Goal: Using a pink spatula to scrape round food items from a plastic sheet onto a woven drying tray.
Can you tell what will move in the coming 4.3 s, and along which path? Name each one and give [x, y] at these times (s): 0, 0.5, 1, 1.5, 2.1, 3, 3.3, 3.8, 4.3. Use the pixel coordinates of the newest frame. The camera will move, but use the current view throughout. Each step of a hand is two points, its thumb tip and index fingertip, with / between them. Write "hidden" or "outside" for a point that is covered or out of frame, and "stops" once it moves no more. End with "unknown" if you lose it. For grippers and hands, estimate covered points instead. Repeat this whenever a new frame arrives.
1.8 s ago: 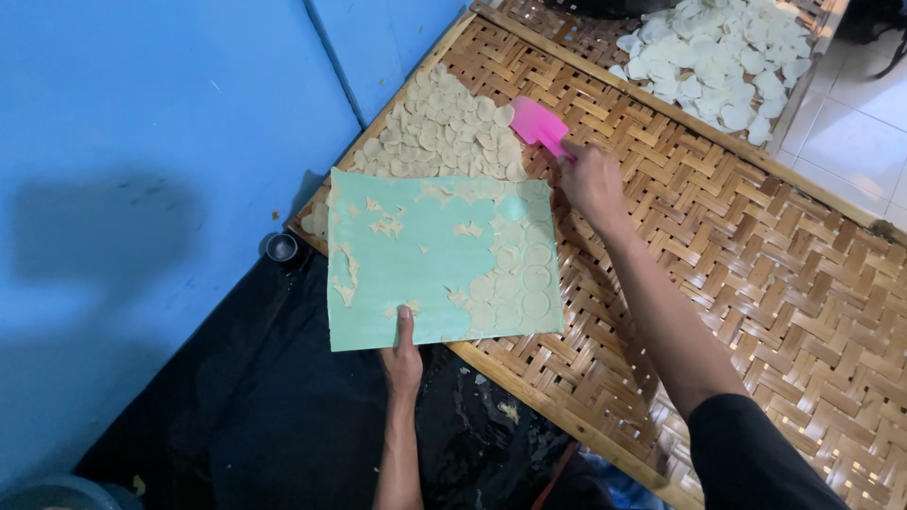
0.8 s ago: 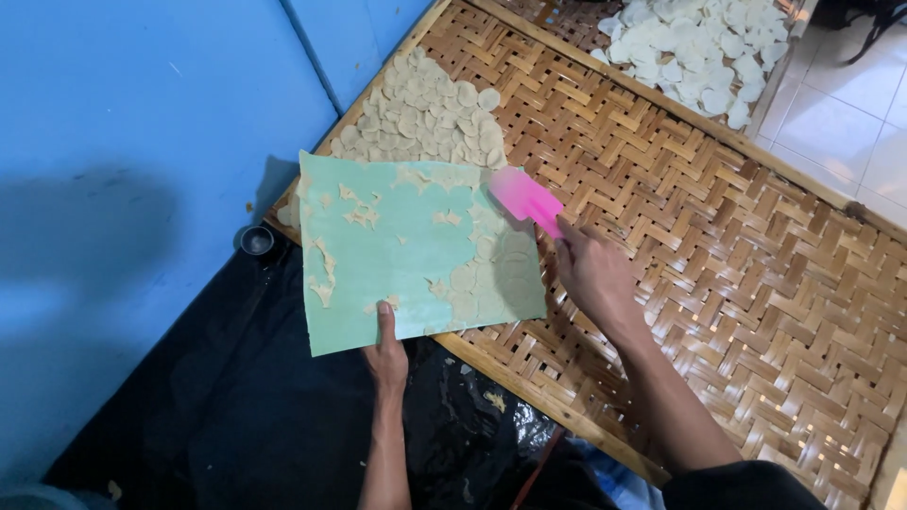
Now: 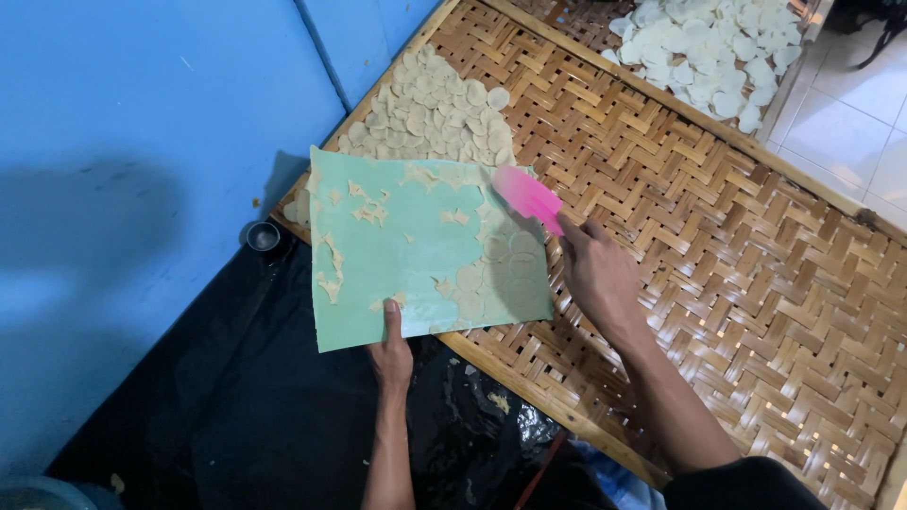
pink spatula: [541, 205] [542, 207] [536, 198] [537, 192] [520, 199] [506, 159] [495, 78] [471, 39] [466, 26]
round dough slice: hidden hidden hidden hidden [474, 174] [451, 126] [444, 52] [426, 25] [428, 38]
right hand: [559, 240]/[556, 220] [563, 233]/[560, 215] [551, 225]/[552, 208] [552, 217]/[554, 212] [549, 227]/[542, 210] [535, 189]/[526, 178] [513, 106]/[516, 94] [488, 58]/[491, 47] [500, 67]/[488, 30]

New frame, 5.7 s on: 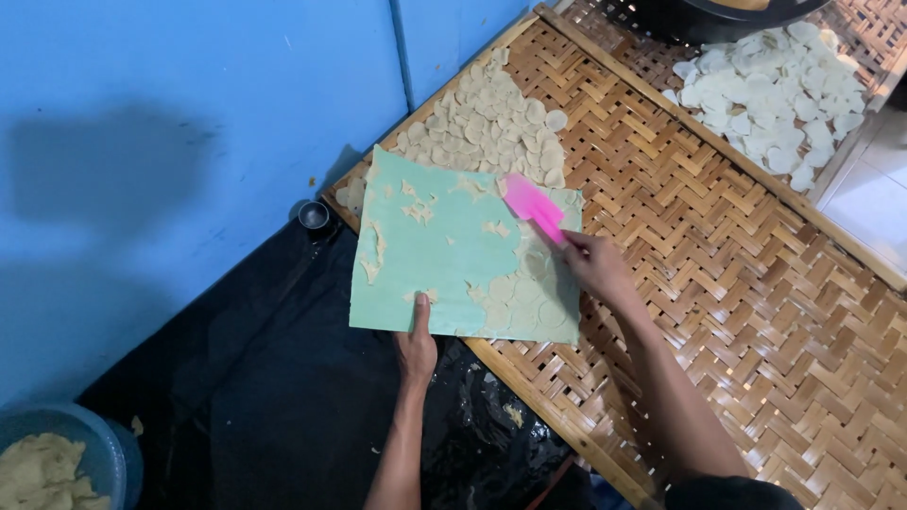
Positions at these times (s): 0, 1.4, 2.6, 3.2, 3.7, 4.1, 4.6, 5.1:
green plastic sheet: [468, 252] [477, 246] [420, 251] [453, 254] [480, 259] [479, 275] [477, 284] [468, 297]
pink spatula: [543, 213] [550, 43] [616, 249] [588, 235] [606, 206] [589, 204] [581, 197] [528, 196]
round dough slice: [502, 186] [516, 21] [517, 45] stops
small dough scrap: hidden hidden [415, 315] [365, 316] [318, 316] [433, 323] [445, 342] hidden
left hand: [422, 299]/[420, 287] [428, 294]/[427, 284] [413, 330]/[407, 310] [489, 349]/[477, 329] [306, 323]/[307, 317] [436, 314]/[423, 312] [361, 245]/[367, 246] [401, 283]/[414, 272]
right hand: [568, 247]/[564, 232] [560, 88]/[569, 57] [595, 306]/[606, 308] [526, 292]/[532, 303] [563, 270]/[560, 263] [554, 275]/[557, 276] [552, 272]/[547, 264] [564, 237]/[562, 241]

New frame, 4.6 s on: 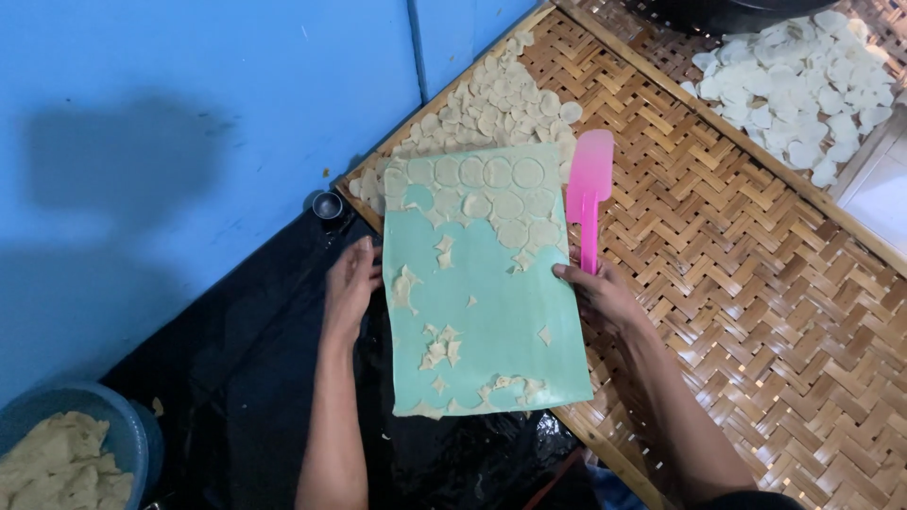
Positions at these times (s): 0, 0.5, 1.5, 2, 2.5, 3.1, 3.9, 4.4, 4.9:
pink spatula: [588, 195] [534, 193] [439, 235] [435, 238] [442, 235] [432, 247] [577, 66] [567, 42] [576, 18]
round dough slice: hidden hidden [375, 220] [374, 223] [375, 224] [371, 234] [538, 28] [531, 16] [535, 18]
left hand: [367, 240]/[374, 241] [406, 278]/[419, 267] [412, 286]/[421, 274] [413, 286]/[420, 272] [414, 285]/[421, 270] [414, 285]/[421, 275] [408, 268]/[407, 265] stops
right hand: [557, 271]/[553, 262] [568, 236]/[567, 239] [474, 270]/[465, 241] [471, 269]/[460, 248] [480, 270]/[469, 247] [470, 272]/[456, 262] [584, 99]/[592, 85] [575, 68]/[581, 51] [587, 66]/[591, 30]

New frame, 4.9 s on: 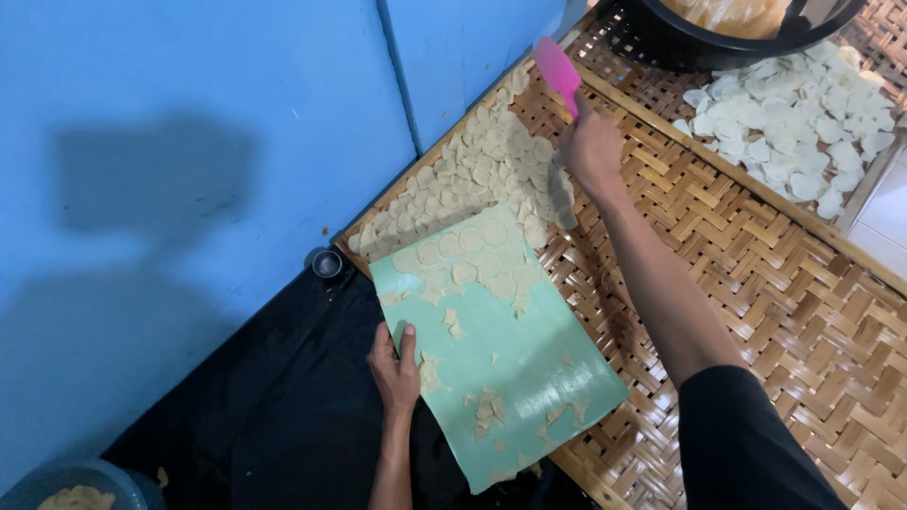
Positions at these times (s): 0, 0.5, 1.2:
pink spatula: [564, 79] [475, 271] [467, 279]
right hand: [578, 121]/[579, 89] [509, 310]/[501, 283] [497, 310]/[490, 287]

